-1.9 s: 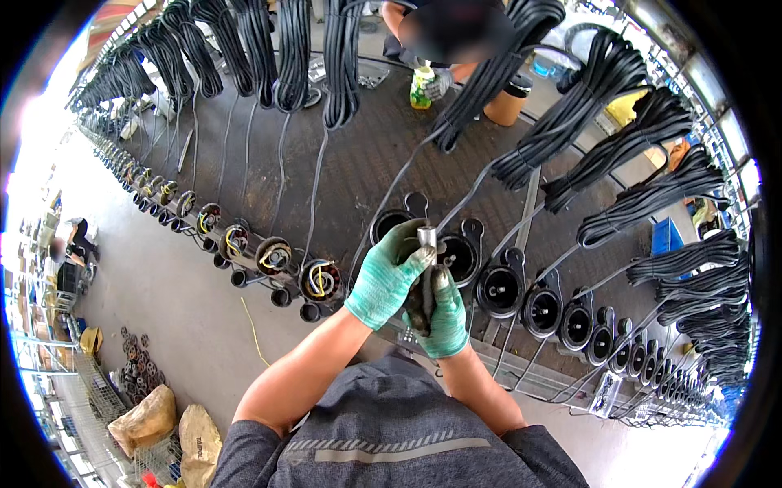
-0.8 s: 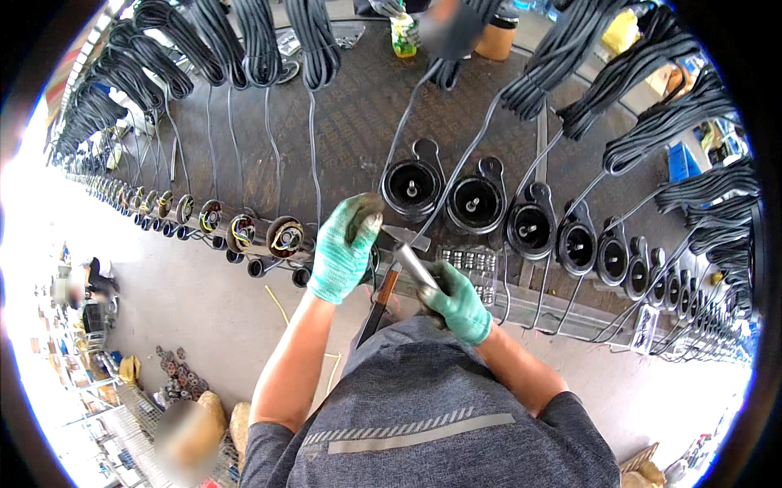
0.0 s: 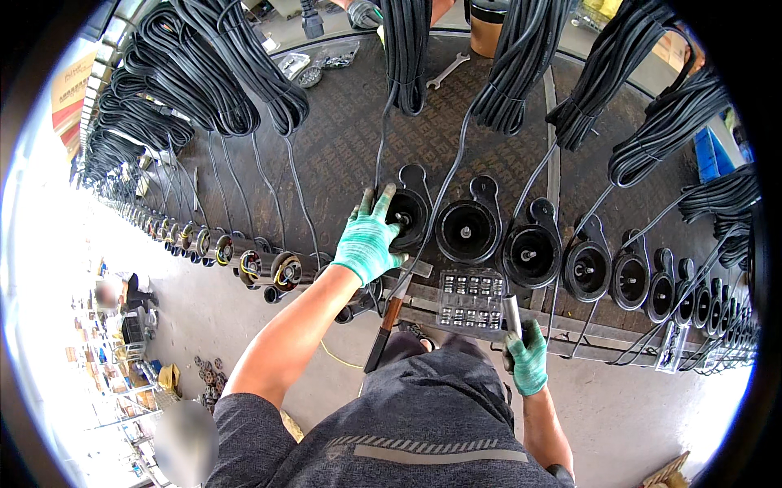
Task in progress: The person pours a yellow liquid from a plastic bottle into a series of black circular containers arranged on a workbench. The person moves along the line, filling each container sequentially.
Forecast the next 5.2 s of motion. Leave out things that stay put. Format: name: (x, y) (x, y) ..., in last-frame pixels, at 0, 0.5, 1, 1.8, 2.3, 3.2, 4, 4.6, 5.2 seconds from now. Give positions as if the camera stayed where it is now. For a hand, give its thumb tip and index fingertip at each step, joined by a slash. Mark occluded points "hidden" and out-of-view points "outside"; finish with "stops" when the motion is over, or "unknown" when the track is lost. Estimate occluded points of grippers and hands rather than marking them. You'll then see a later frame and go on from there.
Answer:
silver metal tube: (513, 322) (508, 302) (495, 277) (418, 279) (320, 196) outside outside hidden hidden
left hand: (401, 258)/(395, 230) (399, 256)/(396, 227) (389, 252)/(385, 224) (378, 292)/(376, 253) (374, 266)/(364, 245) (370, 264)/(364, 256) (374, 264)/(366, 260) stops
right hand: (507, 334)/(511, 331) (503, 314)/(508, 312) (501, 299)/(503, 280) (443, 273)/(403, 275) (324, 194)/(298, 179) outside unknown

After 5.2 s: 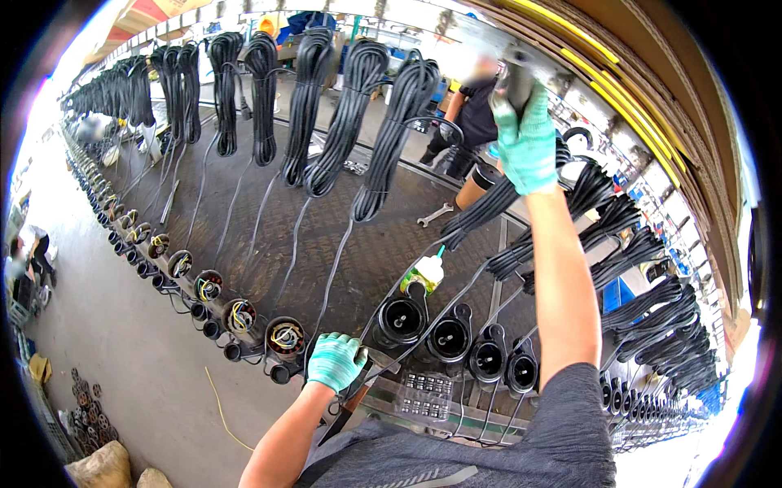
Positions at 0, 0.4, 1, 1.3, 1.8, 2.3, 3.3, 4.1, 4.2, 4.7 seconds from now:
silver metal tube: (516, 83) (472, 129) (349, 40) (343, 287) (332, 328) (162, 18) (189, 21) hidden hidden hidden
green-labelled plastic bottle with nozzle: (423, 276) (423, 276) (423, 276) (423, 276) (423, 276) (423, 276) (423, 276) (429, 276) (434, 272) (464, 311)
left hand: (365, 350)/(355, 348) (368, 349)/(358, 348) (373, 348)/(365, 346) (368, 351)/(355, 316) (318, 335)/(319, 308) (176, 25)/(176, 28) (190, 31)/(183, 29) (220, 411)/(219, 402) (229, 418)/(226, 405) (374, 351)/(390, 323)
right hand: (493, 99)/(509, 78) (491, 144)/(479, 132) (406, 25)/(386, 18) (375, 291)/(363, 285) (427, 354)/(395, 319) (447, 419)/(439, 415) (460, 434)/(459, 428) (431, 269)/(443, 268) (431, 266)/(446, 265) (459, 321)/(490, 303)

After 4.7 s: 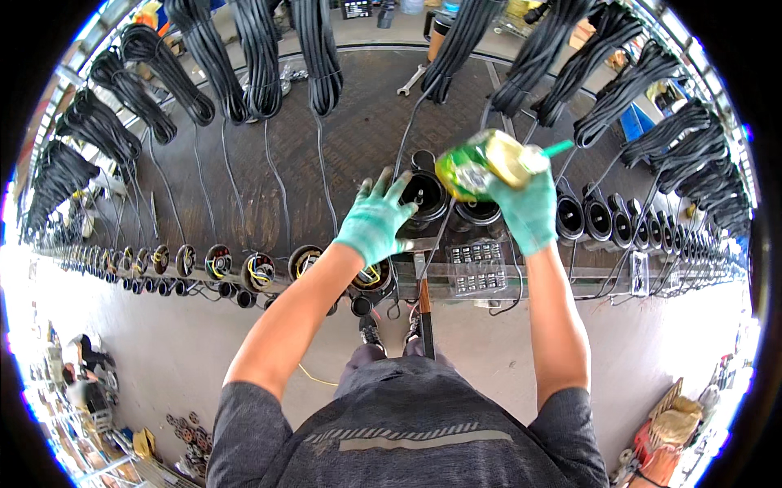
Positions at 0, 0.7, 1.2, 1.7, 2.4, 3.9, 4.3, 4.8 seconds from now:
green-labelled plastic bottle with nozzle: (486, 167) (499, 335) (488, 334) (460, 297) (429, 283) (466, 286) (481, 289) (507, 291)
left hand: (408, 244)/(413, 207) (412, 229)/(413, 208) (417, 231)/(418, 208) (442, 307)/(441, 250) (426, 277)/(406, 253) (469, 275)/(453, 254) (485, 282)/(468, 250) (509, 280)/(502, 263)
right hand: (485, 180)/(513, 150) (495, 349)/(523, 331) (480, 351)/(516, 328) (466, 296)/(480, 251) (419, 254)/(415, 242) (462, 260)/(461, 244) (482, 269)/(483, 244) (509, 266)/(505, 251)

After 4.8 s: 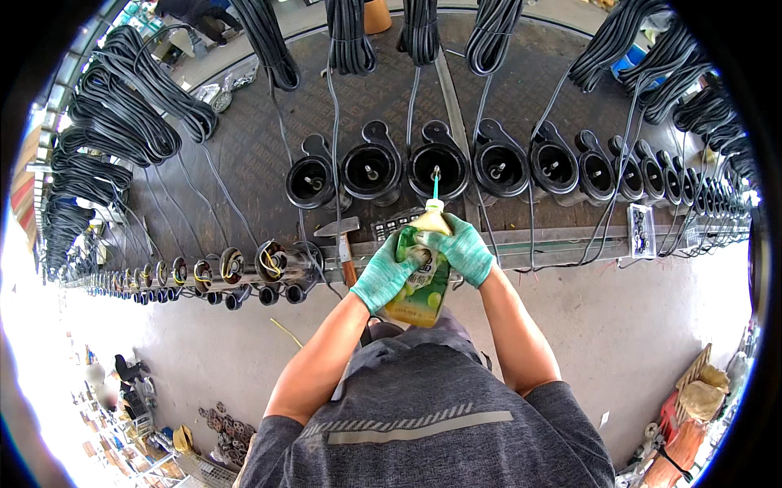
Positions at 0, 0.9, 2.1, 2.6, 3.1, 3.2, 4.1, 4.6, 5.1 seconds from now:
green-labelled plastic bottle with nozzle: (422, 268) (475, 264) (504, 269) (531, 257) (533, 255) (540, 255) (561, 256) (596, 249) (602, 249)
left hand: (426, 255)/(422, 234) (482, 253)/(471, 225) (506, 265)/(482, 227) (538, 243)/(524, 223) (540, 247)/(520, 215) (547, 248)/(527, 214) (566, 249)/(549, 218) (599, 243)/(587, 215) (609, 237)/(600, 220)
right hand: (418, 239)/(423, 221) (481, 233)/(483, 222) (505, 251)/(502, 224) (537, 227)/(531, 215) (542, 233)/(540, 208) (553, 233)/(550, 210) (575, 232)/(570, 214) (609, 227)/(604, 214) (613, 223)/(602, 213)

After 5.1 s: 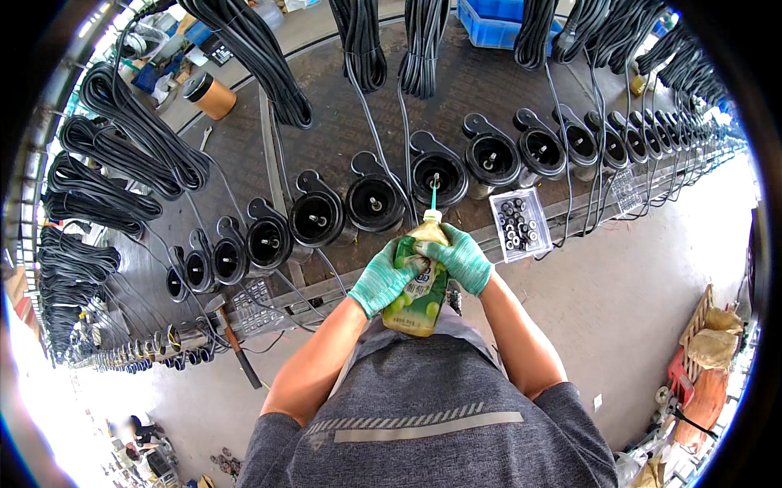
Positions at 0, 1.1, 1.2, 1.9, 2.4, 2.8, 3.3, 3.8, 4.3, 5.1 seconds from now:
green-labelled plastic bottle with nozzle: (419, 278) (472, 254) (469, 254) (520, 239) (526, 238) (560, 231) (572, 226) (587, 224) (597, 221) (620, 211)
left hand: (425, 262)/(421, 242) (481, 239)/(471, 217) (477, 240)/(468, 218) (524, 229)/(517, 205) (535, 230)/(520, 204) (564, 224)/(542, 196) (575, 216)/(558, 198) (589, 218)/(571, 191) (600, 210)/(589, 194) (620, 204)/(609, 188)
right hand: (417, 247)/(420, 233) (475, 220)/(472, 212) (474, 221)/(470, 211) (529, 207)/(524, 197) (534, 213)/(528, 195) (567, 209)/(558, 191) (576, 199)/(564, 190) (597, 201)/(585, 187) (605, 194)/(594, 188) (630, 187)/(619, 179)

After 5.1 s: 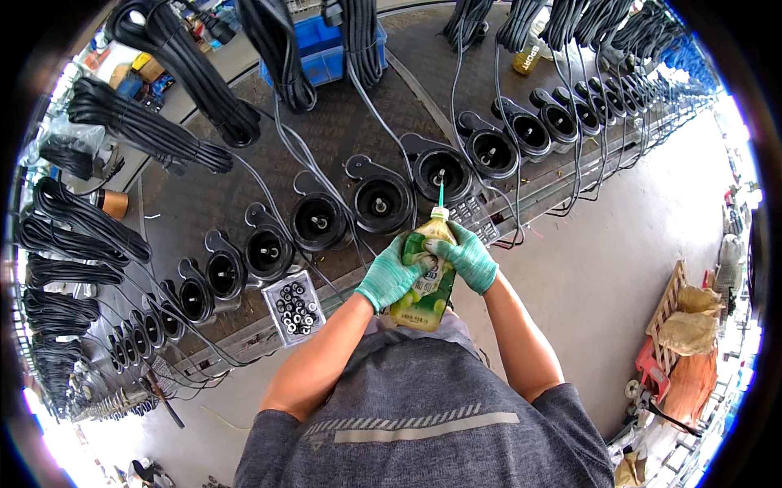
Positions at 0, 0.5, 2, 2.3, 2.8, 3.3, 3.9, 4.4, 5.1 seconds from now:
green-labelled plastic bottle with nozzle: (425, 273) (429, 274) (512, 230) (520, 219) (525, 217) (551, 199) (554, 199) (585, 188) (591, 182)
left hand: (428, 262)/(420, 238) (433, 263)/(417, 234) (515, 225)/(497, 194) (525, 206)/(507, 186) (528, 207)/(510, 187) (552, 188)/(539, 170) (557, 191)/(532, 169) (587, 178)/(566, 158) (595, 169)/(575, 156)
right hand: (428, 243)/(428, 227) (432, 246)/(430, 225) (521, 202)/(513, 188) (524, 190)/(514, 182) (529, 190)/(516, 179) (556, 171)/(545, 164) (560, 175)/(547, 163) (595, 180)/(591, 160) (599, 179)/(591, 151)

